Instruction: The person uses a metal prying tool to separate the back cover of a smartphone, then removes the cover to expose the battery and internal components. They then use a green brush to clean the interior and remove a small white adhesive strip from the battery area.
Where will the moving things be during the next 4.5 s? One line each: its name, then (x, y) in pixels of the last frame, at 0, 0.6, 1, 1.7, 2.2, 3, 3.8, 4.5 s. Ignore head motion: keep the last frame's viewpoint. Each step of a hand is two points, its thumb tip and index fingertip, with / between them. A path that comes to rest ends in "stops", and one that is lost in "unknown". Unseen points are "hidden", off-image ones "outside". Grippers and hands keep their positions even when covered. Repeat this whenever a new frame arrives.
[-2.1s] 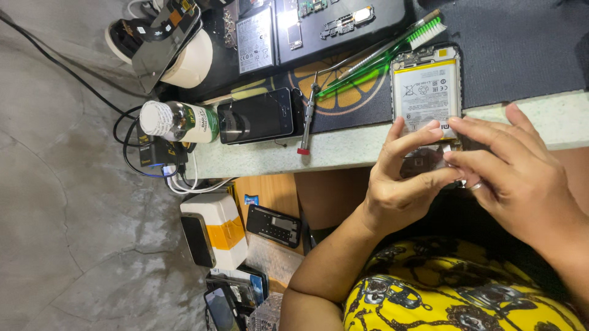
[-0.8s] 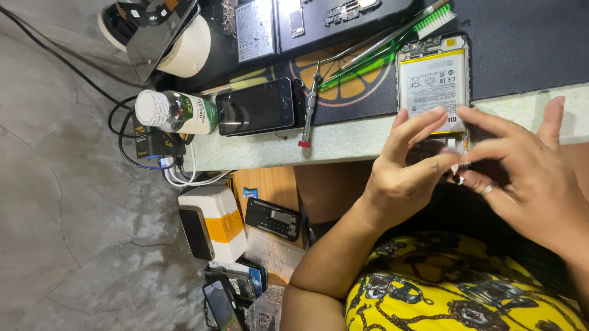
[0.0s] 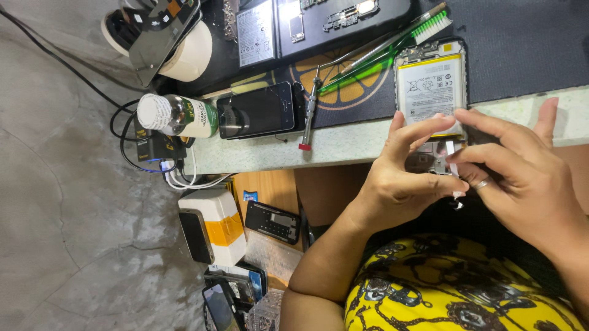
white adhesive strip: (455, 175) (459, 175) (459, 183) (456, 174) (458, 181) (459, 183) (452, 178) (456, 189)
left hand: (456, 197)/(458, 192) (445, 165)/(447, 151) (445, 166)/(454, 155) (448, 169)/(457, 166) (456, 192)/(461, 193) (433, 169)/(455, 154) (446, 169)/(454, 164) (461, 202)/(458, 197)
right hand: (464, 169)/(462, 161) (465, 175)/(459, 169) (467, 183)/(458, 182) (461, 180)/(471, 153) (465, 179)/(464, 159) (464, 179)/(460, 168) (465, 183)/(463, 176) (456, 182)/(461, 167)

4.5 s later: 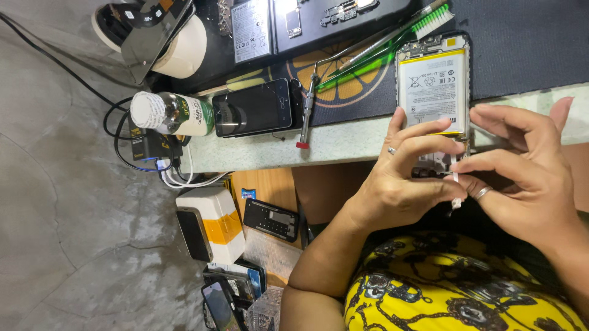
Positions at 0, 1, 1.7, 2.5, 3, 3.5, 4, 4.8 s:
left hand: (460, 199)/(457, 194) (447, 163)/(457, 146) (443, 162)/(447, 162) (448, 192)/(455, 187) (446, 161)/(454, 147) (448, 165)/(450, 163) (450, 189)/(452, 187) (442, 164)/(445, 151)
right hand: (455, 179)/(460, 164) (461, 185)/(463, 177) (456, 180)/(467, 155) (465, 176)/(463, 169) (457, 183)/(458, 176) (456, 175)/(462, 157) (457, 168)/(456, 151) (460, 174)/(463, 169)

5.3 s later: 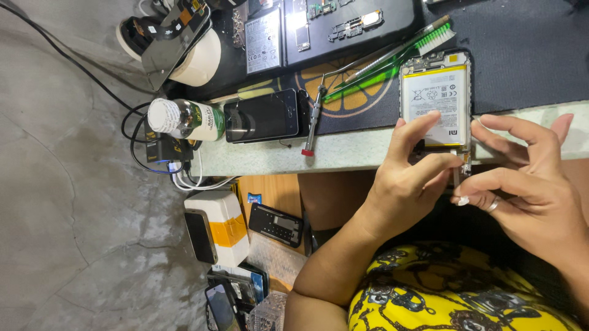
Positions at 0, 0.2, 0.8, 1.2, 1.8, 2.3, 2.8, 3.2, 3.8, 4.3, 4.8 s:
white adhesive strip: (462, 198) (460, 194) (449, 197) (452, 203) (456, 192) (452, 183) (448, 203) (454, 207) (460, 196) (462, 192) (467, 205)
left hand: (449, 173)/(454, 163) (449, 173)/(452, 167) (451, 199)/(450, 194) (452, 207)/(453, 200) (447, 175)/(455, 159) (449, 170)/(448, 165) (449, 205)/(448, 198) (455, 217)/(452, 207) (449, 172)/(452, 157) (452, 172)/(452, 170) (463, 207)/(460, 199)
right hand: (462, 196)/(464, 188) (462, 192)/(465, 183) (461, 179)/(458, 160) (468, 179)/(463, 173) (462, 191)/(461, 187) (463, 191)/(466, 178) (462, 181)/(457, 161) (467, 183)/(460, 176) (466, 193)/(464, 187) (468, 191)/(469, 184) (465, 182)/(472, 157)

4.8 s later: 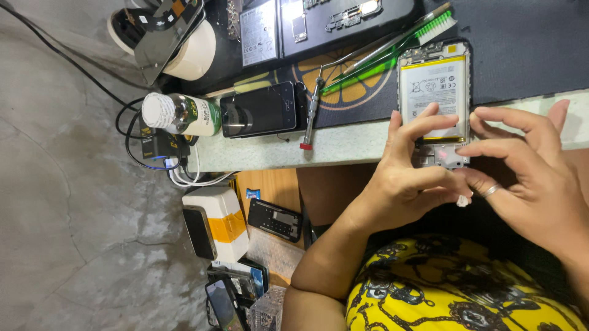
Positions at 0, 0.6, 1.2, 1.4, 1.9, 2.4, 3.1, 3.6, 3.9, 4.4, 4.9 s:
white adhesive strip: (463, 200) (388, 97) (404, 34) (401, 46) (414, 45) (462, 41) (420, 53) (422, 57) (492, 44) (513, 50) (522, 56)
left hand: (459, 202)/(456, 194) (390, 93)/(381, 87) (405, 37)/(399, 30) (395, 39)/(389, 29) (390, 45)/(384, 37) (431, 67)/(441, 56) (417, 60)/(421, 42) (423, 70)/(422, 62) (408, 61)/(412, 66) (400, 95)/(397, 87) (430, 160)/(416, 141)
right hand: (462, 178)/(468, 153) (449, 156)/(459, 130) (427, 73)/(433, 22) (419, 62)/(418, 35) (432, 62)/(427, 57) (485, 25)/(475, 16) (437, 65)/(435, 47) (441, 59)/(441, 51) (508, 51)/(507, 48) (529, 50)/(529, 56) (507, 61)/(506, 51)

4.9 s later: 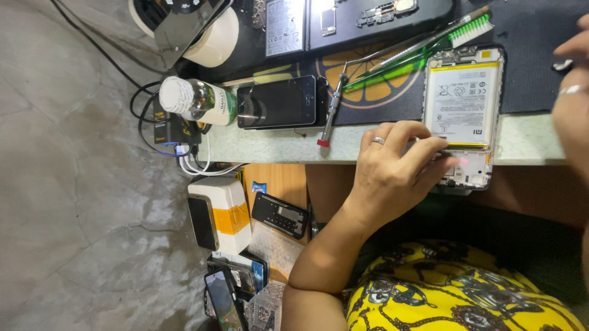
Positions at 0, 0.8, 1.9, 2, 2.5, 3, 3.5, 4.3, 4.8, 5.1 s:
left hand: (453, 165)/(442, 144) (427, 153)/(427, 140) stops
right hand: (541, 67)/(541, 57) (452, 153)/(441, 125) (463, 138)/(451, 124) (463, 138)/(457, 131) (460, 144)/(453, 127) (454, 140)/(447, 120) (453, 151)/(444, 136) (459, 158)/(439, 127) (465, 155)/(448, 133) (467, 147)/(459, 137)

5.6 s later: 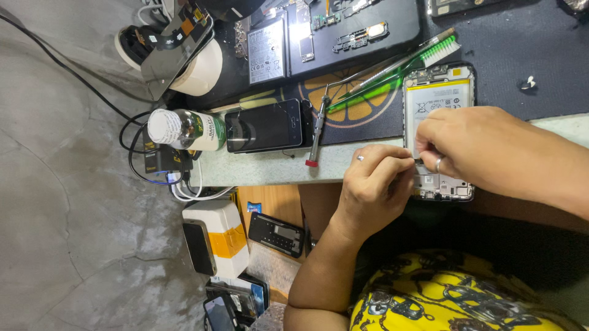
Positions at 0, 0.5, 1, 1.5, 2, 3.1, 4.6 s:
left hand: (410, 172)/(409, 164) (409, 170)/(408, 164) (410, 170)/(409, 163) (411, 172)/(410, 163) (410, 171)/(407, 164) (418, 149)/(415, 140) (417, 175)/(419, 154)
right hand: (421, 159)/(427, 143) (425, 164)/(429, 153) (434, 168)/(427, 145) (437, 157)/(435, 148) (439, 167)/(437, 159) (436, 180)/(436, 168) (437, 168)/(438, 158)

